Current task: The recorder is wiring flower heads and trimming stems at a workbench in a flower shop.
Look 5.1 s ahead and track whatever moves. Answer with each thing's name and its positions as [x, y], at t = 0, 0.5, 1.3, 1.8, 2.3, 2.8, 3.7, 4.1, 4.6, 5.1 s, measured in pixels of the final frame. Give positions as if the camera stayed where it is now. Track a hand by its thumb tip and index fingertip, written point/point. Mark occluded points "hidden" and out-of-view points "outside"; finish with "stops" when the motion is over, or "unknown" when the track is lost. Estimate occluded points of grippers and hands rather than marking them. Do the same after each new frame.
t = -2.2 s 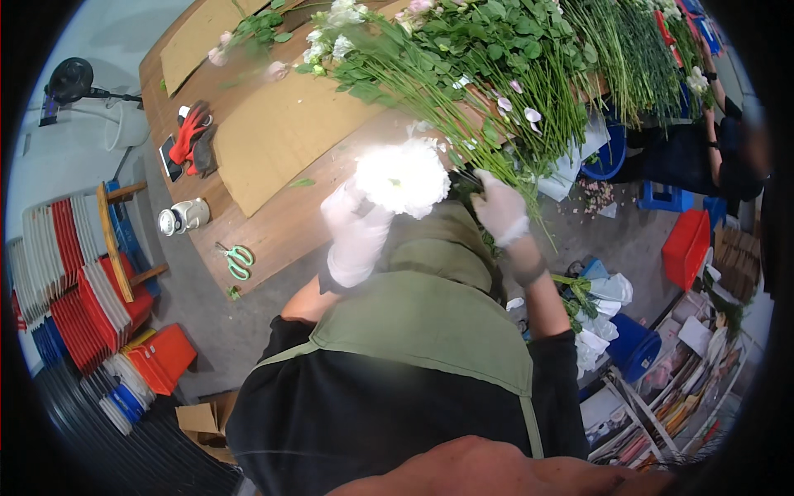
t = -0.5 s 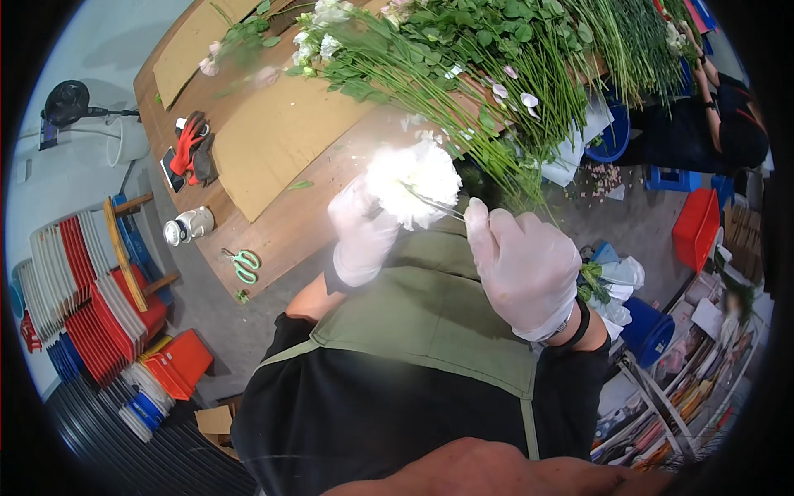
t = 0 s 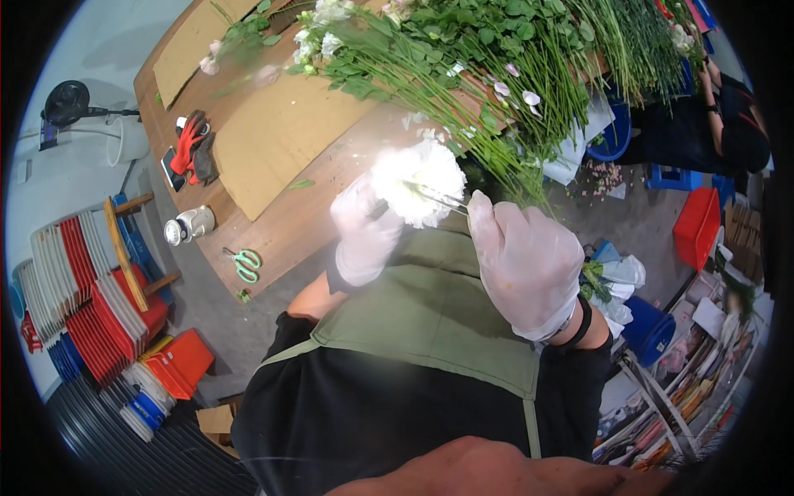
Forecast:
metal tweezers: [447, 202] [443, 198] hidden hidden [459, 214] [464, 213] [458, 225] [457, 215] [449, 222] [439, 219]
right hand: [493, 215]/[482, 198] [479, 209]/[488, 216] [535, 211]/[535, 206] [544, 220]/[544, 198] [505, 241]/[497, 221] [511, 241]/[505, 219] [513, 249]/[503, 227] [497, 240]/[494, 228] [495, 248]/[491, 237] [481, 227]/[492, 243]

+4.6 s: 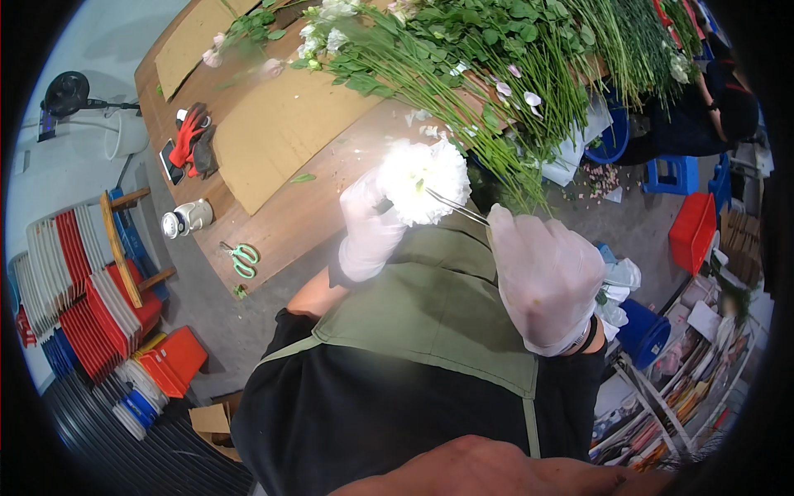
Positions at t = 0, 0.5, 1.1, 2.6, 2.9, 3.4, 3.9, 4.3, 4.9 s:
single white lisianthus flower: [423, 181] [421, 184] [422, 183] [426, 180] [424, 178] [427, 179] [425, 176] [418, 168] [373, 161]
metal tweezers: [462, 208] [451, 207] [451, 200] [452, 190] [457, 188] [457, 193] [455, 189] [482, 178] [453, 158]
left hand: [425, 199]/[411, 170] [422, 199]/[413, 168] [422, 196]/[415, 164] [422, 194]/[415, 166] [422, 192]/[413, 165] [425, 192]/[414, 165] [424, 193]/[413, 165] [412, 181]/[404, 162] [374, 170]/[367, 159]
right hand: [507, 235]/[504, 223] [492, 215]/[503, 230] [492, 209]/[502, 225] [494, 201]/[492, 196] [500, 208]/[495, 197] [497, 203]/[497, 198] [500, 205]/[493, 192] [513, 196]/[511, 172] [455, 170]/[461, 161]

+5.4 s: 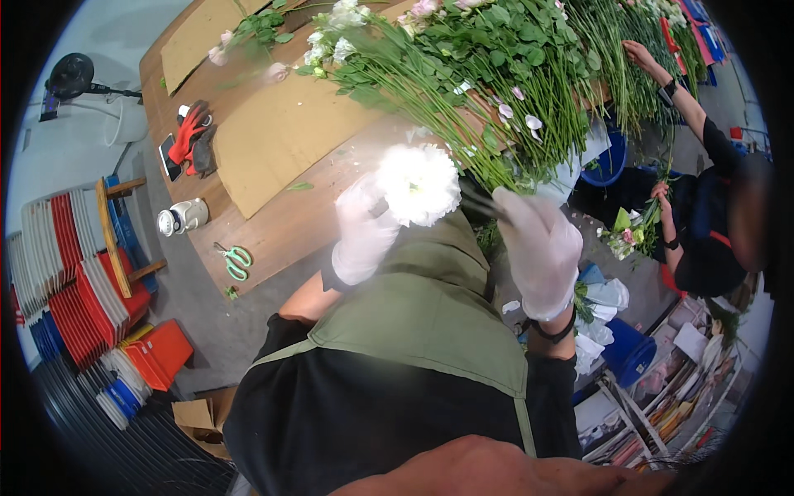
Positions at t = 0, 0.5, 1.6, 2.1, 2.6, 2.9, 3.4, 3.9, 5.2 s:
single white lisianthus flower: [417, 185] [427, 199] [418, 196] [420, 195] [422, 201] [418, 198] [417, 199] [420, 199] [428, 222]
metal tweezers: [478, 201] [464, 212] [465, 221] [465, 216] [464, 212] [459, 217] [453, 212] [454, 212] [515, 211]
left hand: [410, 196]/[405, 176] [423, 208]/[415, 188] [413, 214]/[407, 195] [413, 212]/[405, 192] [415, 218]/[410, 199] [406, 216]/[403, 201] [411, 211]/[408, 207] [412, 213]/[409, 206] [422, 228]/[424, 208]
right hand: [503, 215]/[509, 188] [498, 229]/[499, 216] [508, 243]/[504, 231] [503, 233]/[504, 239] [507, 234]/[508, 240] [504, 242]/[503, 244] [495, 233]/[496, 246] [491, 230]/[494, 229] [503, 228]/[520, 189]

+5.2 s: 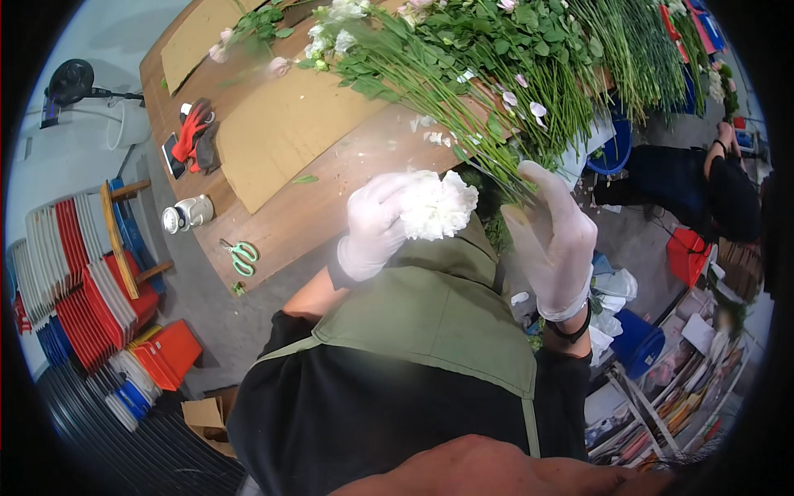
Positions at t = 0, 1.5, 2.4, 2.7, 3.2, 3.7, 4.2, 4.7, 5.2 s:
single white lisianthus flower: [435, 205] [326, 130] [400, 7] [343, 8] outside [161, 17] hidden hidden hidden
metal tweezers: [524, 190] [411, 175] [449, 136] [460, 156] hidden hidden hidden [368, 143] [308, 175]
left hand: [430, 212]/[431, 191] [335, 149]/[338, 111] [429, 123]/[434, 119] [403, 84]/[412, 79] [368, 73]/[381, 65] [302, 63]/[318, 53] [360, 132]/[359, 120] [388, 148]/[401, 149] [299, 159]/[308, 164]
right hand: [512, 208]/[529, 167] [418, 205]/[406, 191] [431, 150]/[424, 141] [440, 155]/[427, 144] [419, 166]/[434, 115] [429, 146]/[429, 126] [478, 118]/[478, 106] [393, 172]/[390, 141] [503, 150]/[530, 139]

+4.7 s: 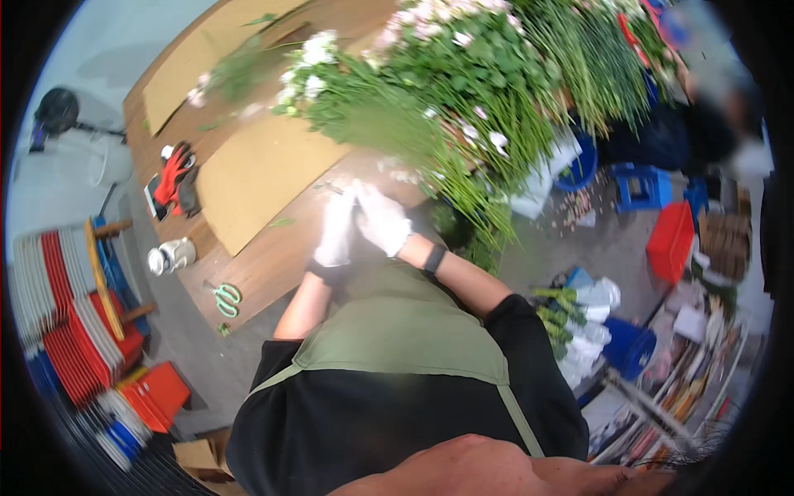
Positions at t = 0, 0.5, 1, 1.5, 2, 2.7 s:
metal tweezers: [337, 190] [285, 219] [270, 217] stops
bunch of white lisianthus: [387, 126] [387, 126] [387, 126] [403, 132] [386, 150] [408, 144]
left hand: [356, 192]/[368, 192] [275, 204]/[284, 209] [266, 212]/[266, 214] [258, 217]/[251, 215] [347, 121]/[382, 121] [400, 119]/[409, 120]
right hand: [362, 213]/[358, 185] [465, 182]/[490, 169] [443, 210]/[466, 176] [458, 193]/[467, 186] [468, 208]/[469, 211] [475, 228]/[509, 178]

